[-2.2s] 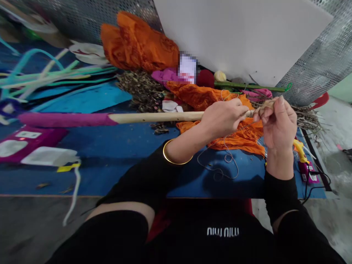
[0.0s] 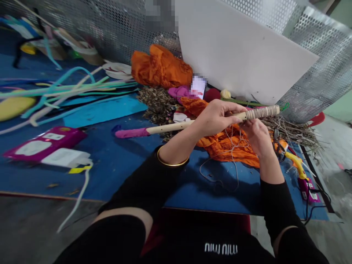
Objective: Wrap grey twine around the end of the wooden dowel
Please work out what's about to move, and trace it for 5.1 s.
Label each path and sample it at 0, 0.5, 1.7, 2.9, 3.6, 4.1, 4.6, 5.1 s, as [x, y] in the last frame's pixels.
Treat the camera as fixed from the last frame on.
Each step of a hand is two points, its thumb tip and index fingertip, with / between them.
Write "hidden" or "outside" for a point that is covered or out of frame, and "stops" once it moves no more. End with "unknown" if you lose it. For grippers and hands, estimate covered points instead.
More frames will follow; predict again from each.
wooden dowel with magenta-covered end: [190, 125] [189, 127] [161, 127] [159, 125] [157, 114] [158, 109] [155, 104] [191, 119]
grey twine: [254, 114] [254, 114] [255, 130] [254, 131] [256, 138] [257, 138] [255, 134] [257, 126]
left hand: [242, 118]/[249, 113] [245, 118]/[250, 117] [241, 130]/[244, 127] [241, 130]/[243, 129] [240, 136]/[240, 136] [241, 135]/[245, 132] [239, 130]/[243, 132] [242, 127]/[248, 122]
right hand: [253, 121]/[245, 120] [268, 128]/[257, 137] [267, 117]/[258, 123] [263, 123]/[250, 127] [259, 115]/[251, 124] [258, 115]/[253, 123] [266, 118]/[265, 124] [260, 121]/[260, 120]

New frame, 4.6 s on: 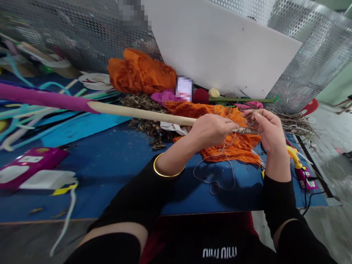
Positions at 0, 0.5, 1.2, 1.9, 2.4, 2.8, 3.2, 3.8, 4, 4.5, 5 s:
wooden dowel with magenta-covered end: [132, 112] [174, 123] [170, 132] [175, 133] [153, 138] [146, 135] [143, 133] [143, 132] [143, 131] [135, 125] [128, 123]
grey twine: [244, 131] [247, 121] [237, 106] [242, 113] [235, 119] [237, 122] [239, 124] [238, 124] [237, 124] [239, 127] [241, 126]
left hand: [228, 128]/[234, 129] [229, 125]/[236, 119] [229, 114]/[236, 108] [232, 116]/[234, 115] [228, 120]/[231, 120] [229, 124]/[232, 121] [226, 125]/[231, 121] [227, 124]/[228, 122] [228, 124]/[228, 122] [228, 126]/[228, 123] [230, 127]/[238, 124]
right hand: [253, 113]/[254, 119] [250, 116]/[250, 115] [246, 124]/[238, 131] [249, 121]/[242, 134] [245, 116]/[241, 128] [249, 112]/[245, 124] [244, 115]/[242, 125] [246, 118]/[241, 128] [244, 119]/[240, 128] [244, 113]/[243, 125] [242, 113]/[244, 126]

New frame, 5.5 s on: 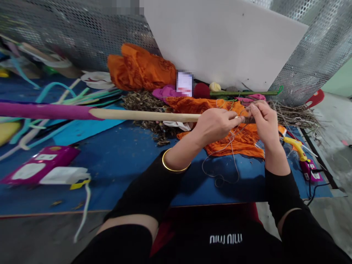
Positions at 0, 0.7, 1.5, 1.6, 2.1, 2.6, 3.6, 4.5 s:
wooden dowel with magenta-covered end: [131, 115] [174, 121] [178, 125] [177, 124] [173, 128] [160, 129] [148, 123] [171, 122]
grey twine: [244, 120] [247, 100] [240, 103] [242, 106] [241, 110] [241, 116] [243, 119] [247, 107]
left hand: [233, 119]/[239, 119] [229, 106]/[235, 101] [233, 108]/[237, 103] [233, 110]/[236, 104] [232, 114]/[235, 111] [234, 118]/[234, 117] [237, 120]/[238, 116] [232, 113]/[236, 109]
right hand: [250, 103]/[250, 118] [248, 112]/[250, 118] [247, 113]/[246, 128] [247, 110]/[249, 127] [246, 110]/[244, 125] [249, 106]/[246, 117] [244, 109]/[245, 118] [245, 110]/[245, 112]

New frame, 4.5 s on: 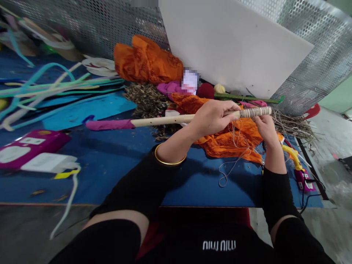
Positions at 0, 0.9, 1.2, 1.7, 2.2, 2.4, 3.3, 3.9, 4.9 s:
wooden dowel with magenta-covered end: [176, 120] [185, 122] [176, 121] [168, 123] [165, 125] [162, 122] [148, 113] [178, 117] [183, 119]
grey twine: [250, 113] [248, 112] [248, 113] [243, 115] [244, 120] [245, 121] [248, 122] hidden [249, 113]
left hand: [237, 117]/[240, 113] [237, 118]/[242, 113] [235, 117]/[240, 113] [234, 118]/[237, 116] [237, 121]/[237, 121] [235, 123]/[235, 119] [235, 121]/[241, 119] [234, 118]/[242, 110] [235, 116]/[239, 112]
right hand: [248, 115]/[247, 117] [258, 114]/[250, 128] [252, 116]/[244, 128] [254, 115]/[245, 122] [253, 116]/[243, 122] [252, 113]/[241, 116] [253, 109]/[248, 115] unknown

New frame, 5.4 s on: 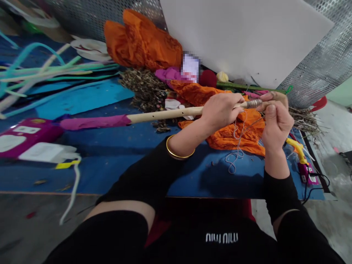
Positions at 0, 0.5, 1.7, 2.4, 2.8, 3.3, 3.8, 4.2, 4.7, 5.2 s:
wooden dowel with magenta-covered end: [168, 114] [161, 113] [151, 103] [183, 101] [180, 100] [189, 109] [189, 111] [189, 110] [176, 110] [175, 107]
grey twine: [253, 104] [251, 110] [254, 110] [250, 96] [244, 78] [249, 89] [250, 92] [248, 92] [249, 95] [252, 97]
left hand: [240, 109]/[241, 105] [242, 112]/[243, 111] [240, 110]/[246, 106] [233, 102]/[240, 93] [228, 94]/[234, 86] [234, 102]/[240, 96] [235, 107]/[236, 108] [231, 107]/[237, 105] [231, 111]/[238, 103] [234, 113]/[238, 109]
right hand: [269, 105]/[255, 112] [263, 106]/[251, 110] [271, 98]/[262, 110] [249, 102]/[244, 102] [251, 98]/[241, 106] [257, 90]/[252, 110] [259, 92]/[253, 111] [256, 92]/[250, 111] [259, 91]/[251, 105] [262, 90]/[253, 107]

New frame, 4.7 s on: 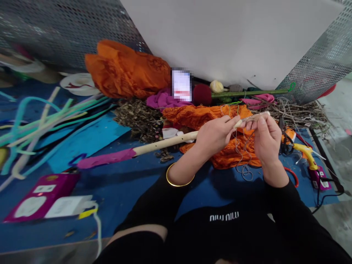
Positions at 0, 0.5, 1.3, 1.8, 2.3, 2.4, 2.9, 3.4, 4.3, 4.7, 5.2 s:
wooden dowel with magenta-covered end: [175, 141] [173, 142] [161, 135] [162, 134] [179, 135] [178, 135] [180, 139] [181, 139] [170, 144] [167, 145] [156, 141]
grey twine: [249, 121] [252, 125] [249, 130] [253, 125] [251, 113] [249, 111] [248, 111] [252, 115] [249, 121] [247, 130] [247, 134]
left hand: [231, 129]/[238, 118] [235, 132]/[238, 125] [236, 132]/[244, 130] [232, 129]/[240, 122] [229, 124]/[240, 111] [228, 122]/[238, 109] [230, 121]/[239, 111] [234, 122]/[239, 115] [231, 129]/[237, 119] [232, 132]/[238, 124] [232, 134]/[236, 132]
right hand: [259, 117]/[251, 131] [262, 120]/[254, 132] [251, 119]/[249, 130] [285, 107]/[278, 119] [251, 117]/[241, 116] [243, 126]/[233, 119] [259, 129]/[250, 141] [254, 125]/[250, 140] [263, 121]/[254, 130] [257, 125]/[249, 134] [248, 121]/[245, 129]

